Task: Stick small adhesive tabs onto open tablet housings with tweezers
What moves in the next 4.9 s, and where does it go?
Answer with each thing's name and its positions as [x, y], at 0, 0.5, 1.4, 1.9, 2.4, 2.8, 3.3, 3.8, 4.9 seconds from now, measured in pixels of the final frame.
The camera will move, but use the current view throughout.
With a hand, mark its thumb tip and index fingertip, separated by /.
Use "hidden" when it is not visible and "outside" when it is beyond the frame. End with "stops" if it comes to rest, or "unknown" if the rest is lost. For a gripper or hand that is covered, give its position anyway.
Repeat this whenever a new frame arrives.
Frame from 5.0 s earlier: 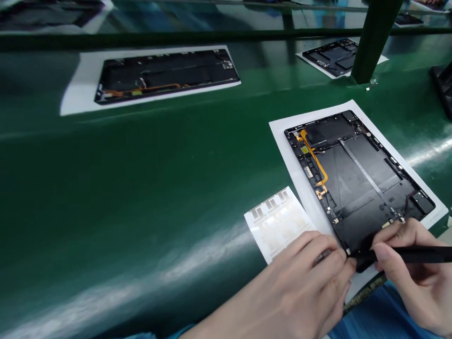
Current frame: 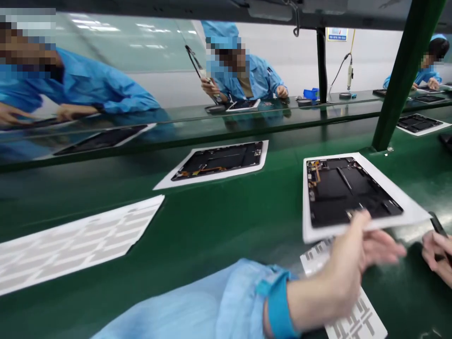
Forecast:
black tweezers: hidden hidden [361, 266] [362, 264] [357, 261] [356, 263] [401, 261] outside outside
black tablet housing on white sheet: [347, 190] [388, 225] stops
small grey adhesive tab: hidden hidden hidden hidden hidden [345, 321] [366, 308] [405, 305] [403, 303]

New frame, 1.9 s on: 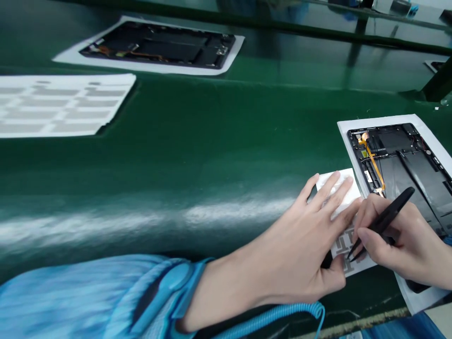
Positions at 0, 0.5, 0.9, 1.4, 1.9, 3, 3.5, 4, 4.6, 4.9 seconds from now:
black tweezers: [381, 222] [376, 217] [375, 219] outside outside outside outside outside outside outside
small grey adhesive tab: hidden hidden [349, 264] [389, 273] [397, 264] [396, 263] [400, 261] [399, 262] [403, 266] [403, 266]
left hand: [335, 253]/[357, 206] [337, 253]/[359, 201] [336, 252]/[363, 201] [338, 241]/[364, 201] [411, 280]/[407, 282] [403, 284]/[413, 283] [405, 294]/[400, 280] [401, 298]/[400, 282] [389, 270]/[404, 265] [403, 271]/[405, 265]
right hand: [357, 233]/[367, 248] [351, 225]/[364, 244] [346, 229]/[363, 249] [444, 254]/[443, 266] [450, 269]/outside [449, 274]/outside outside [434, 261]/[451, 284] [442, 254]/outside [440, 261]/outside

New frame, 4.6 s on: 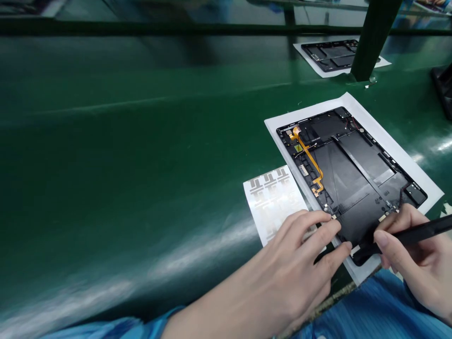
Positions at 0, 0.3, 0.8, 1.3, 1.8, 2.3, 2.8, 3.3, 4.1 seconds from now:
black tweezers: [406, 236] [407, 243] [409, 256] [407, 235] [402, 237] [412, 229] [419, 224] [424, 221] [418, 220]
left hand: [332, 262]/[347, 251] [335, 262]/[348, 251] [338, 263]/[348, 251] [340, 278]/[347, 267] [340, 274]/[345, 265] [340, 272]/[352, 255] [295, 123]/[287, 113] [287, 123]/[279, 129] [290, 124]/[285, 129]
right hand: [373, 231]/[387, 257] [374, 237]/[387, 262] [374, 251]/[386, 266] [387, 246]/[390, 246] [369, 250]/[380, 251] [395, 228]/[398, 238] [390, 219]/[391, 236] [397, 222]/[397, 234] [382, 230]/[389, 240]

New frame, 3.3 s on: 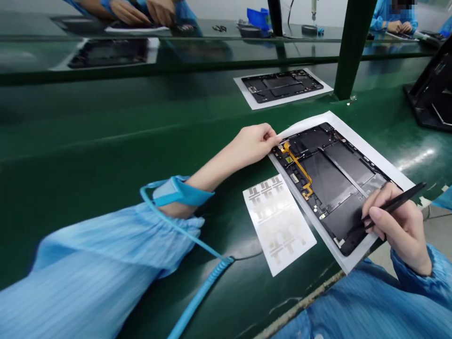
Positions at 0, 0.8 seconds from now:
right hand: [369, 210]/[371, 221] [359, 219]/[366, 227]

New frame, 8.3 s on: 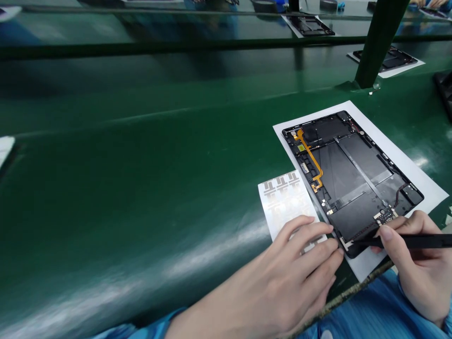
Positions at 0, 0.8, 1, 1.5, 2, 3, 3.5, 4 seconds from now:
black tweezers: [406, 241] [400, 237] [400, 238] [402, 238] [403, 237] [396, 229] [403, 224] [410, 222]
left hand: [336, 273]/[342, 261] [332, 265]/[348, 250] [333, 266]/[346, 249] [327, 262]/[345, 248] [315, 253]/[343, 242] [330, 272]/[343, 256] [333, 268]/[346, 251] [333, 211]/[343, 198]
right hand: [378, 227]/[386, 244] [372, 229]/[380, 242] [364, 232]/[373, 246] [374, 227]/[384, 248] [368, 230]/[378, 252] [371, 237]/[376, 238] [376, 228]/[381, 236] [383, 221]/[386, 234]

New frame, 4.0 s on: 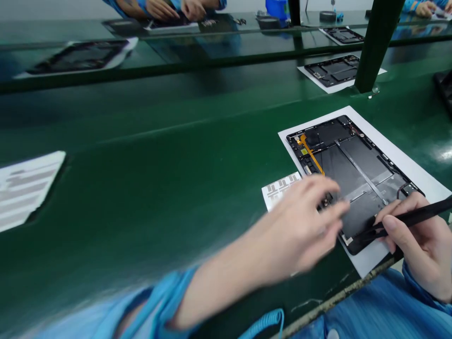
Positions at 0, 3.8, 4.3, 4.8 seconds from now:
black tweezers: [408, 218] [422, 218] [440, 170] [440, 184]
black tablet housing on white sheet: [338, 71] [315, 98] [374, 177] [366, 187]
left hand: [334, 208]/[345, 197] [295, 108]/[305, 112] [348, 199]/[398, 257] unknown
right hand: [383, 217]/[386, 229] [416, 197]/[393, 222] [421, 182]/[406, 179] [410, 185]/[405, 182]

